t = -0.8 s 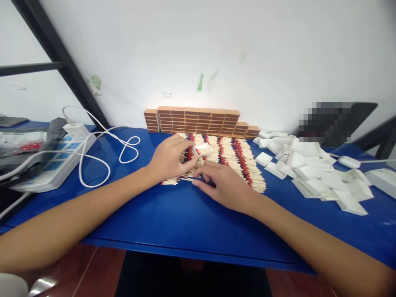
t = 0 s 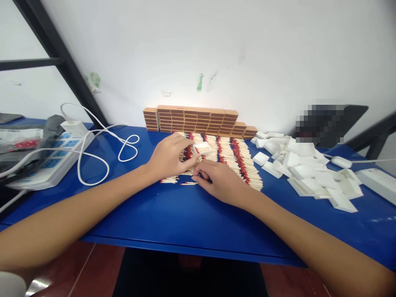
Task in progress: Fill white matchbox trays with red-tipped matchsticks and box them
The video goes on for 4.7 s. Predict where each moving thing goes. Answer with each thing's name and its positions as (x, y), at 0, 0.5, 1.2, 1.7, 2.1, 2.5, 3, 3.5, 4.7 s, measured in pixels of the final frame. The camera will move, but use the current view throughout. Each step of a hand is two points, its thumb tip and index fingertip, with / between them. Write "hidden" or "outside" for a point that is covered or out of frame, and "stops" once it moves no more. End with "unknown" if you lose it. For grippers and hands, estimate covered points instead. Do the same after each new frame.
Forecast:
right hand: (198, 177)/(197, 178) (203, 174)/(204, 177) (202, 180)/(204, 184) (196, 182)/(198, 187) (192, 187)/(193, 187) (195, 183)/(197, 186) (189, 193)/(185, 198) (194, 182)/(194, 186) (193, 187)/(198, 191)

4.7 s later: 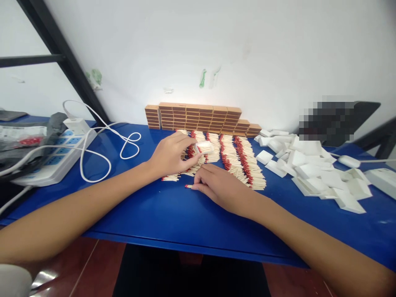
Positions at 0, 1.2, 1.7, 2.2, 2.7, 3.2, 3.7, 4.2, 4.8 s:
white matchbox tray: (205, 148) (211, 161) (210, 161) (203, 146) (203, 148) (204, 148) (205, 149) (205, 150) (210, 156)
small bunch of red-tipped matchsticks: (190, 186) (210, 159) (210, 160) hidden hidden hidden hidden hidden hidden
small bunch of red-tipped matchsticks: hidden hidden hidden (186, 176) (186, 176) (187, 179) (188, 182) (193, 174) (212, 153)
left hand: (200, 154)/(197, 144) (204, 167)/(206, 156) (204, 167)/(206, 156) (198, 152)/(195, 143) (199, 153)/(196, 144) (198, 154)/(196, 145) (200, 155)/(197, 146) (200, 156)/(198, 146) (202, 163)/(203, 153)
right hand: (194, 186)/(199, 189) (216, 158)/(221, 163) (216, 158)/(215, 161) (195, 177)/(194, 176) (197, 179)/(197, 181) (196, 181)/(197, 184) (197, 181)/(197, 184) (202, 173)/(203, 178) (219, 152)/(220, 156)

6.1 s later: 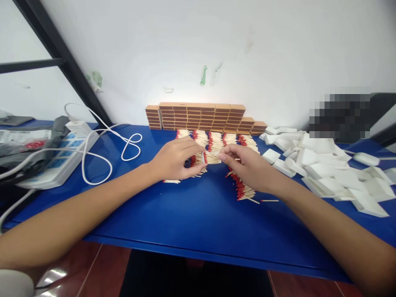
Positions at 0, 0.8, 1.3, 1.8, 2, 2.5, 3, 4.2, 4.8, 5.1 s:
white matchbox tray: (212, 158) (212, 158) (212, 158) (206, 148) (206, 148) (206, 148) (207, 147) (207, 148) (209, 151) (208, 151)
small bunch of red-tipped matchsticks: hidden hidden hidden (190, 175) (190, 175) (193, 175) (195, 178) (195, 179) (213, 155) hidden
left hand: (205, 166)/(207, 154) (205, 166)/(207, 154) (206, 166)/(207, 154) (201, 153)/(198, 144) stops
right hand: (218, 154)/(223, 162) (220, 156)/(222, 159) (220, 158)/(220, 159) (203, 176)/(204, 175) (198, 179)/(197, 179) (202, 176)/(202, 178) (206, 181)/(205, 182) (205, 178)/(204, 179) (220, 156)/(221, 159) (219, 163)/(219, 164)

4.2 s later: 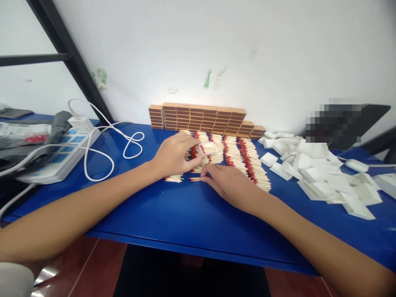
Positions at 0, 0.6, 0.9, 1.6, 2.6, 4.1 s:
small bunch of red-tipped matchsticks: (196, 179) (214, 156) hidden hidden hidden hidden
right hand: (206, 178)/(205, 179) (221, 157)/(222, 160) (220, 164)/(219, 165) (218, 167)/(219, 169) (220, 176)/(222, 180) (221, 172)/(219, 175)

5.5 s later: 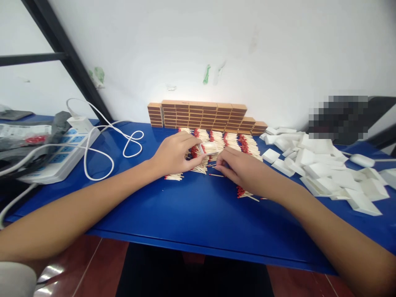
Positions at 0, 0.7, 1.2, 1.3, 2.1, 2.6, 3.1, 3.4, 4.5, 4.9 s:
white matchbox tray: (210, 148) (210, 148) (209, 148) (210, 148) (210, 149) (209, 148) (210, 150) (214, 159) (210, 152) (211, 152)
small bunch of red-tipped matchsticks: (215, 172) (215, 172) (216, 174) (216, 174) (212, 177) (214, 179) (216, 171) (216, 158) hidden hidden
left hand: (205, 156)/(201, 147) (205, 155)/(201, 145) (204, 155)/(202, 145) (205, 155)/(202, 145) (205, 156)/(201, 146) (206, 156)/(201, 147) (206, 157)/(202, 147) (208, 166)/(209, 155) (206, 158)/(202, 150) (206, 159)/(202, 151)
right hand: (220, 166)/(221, 169) (217, 167)/(220, 172) (222, 165)/(221, 168) (221, 166)/(222, 170) (218, 174)/(223, 180) (219, 176)/(226, 183) (222, 169)/(227, 176) (223, 157)/(227, 162) (217, 170)/(217, 172) (218, 168)/(221, 173)

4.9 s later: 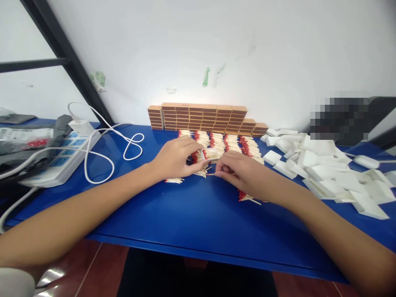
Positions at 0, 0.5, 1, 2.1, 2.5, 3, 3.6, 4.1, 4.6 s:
white matchbox tray: (211, 154) (214, 161) (217, 162) (209, 147) stops
single red-tipped matchstick: (211, 174) (215, 164) hidden hidden hidden hidden hidden hidden hidden
small bunch of red-tipped matchsticks: hidden hidden hidden hidden hidden hidden (206, 173) (206, 186) (206, 186)
left hand: (207, 161)/(202, 153) (210, 169)/(213, 157) (211, 169)/(214, 157) (205, 154)/(203, 145) stops
right hand: (219, 171)/(221, 175) (221, 161)/(222, 165) (221, 160)/(222, 159) (216, 171)/(218, 174) (207, 181)/(209, 184) (204, 175)/(210, 176) (212, 175)/(214, 178) (214, 188)/(219, 190) (214, 185)/(218, 188)

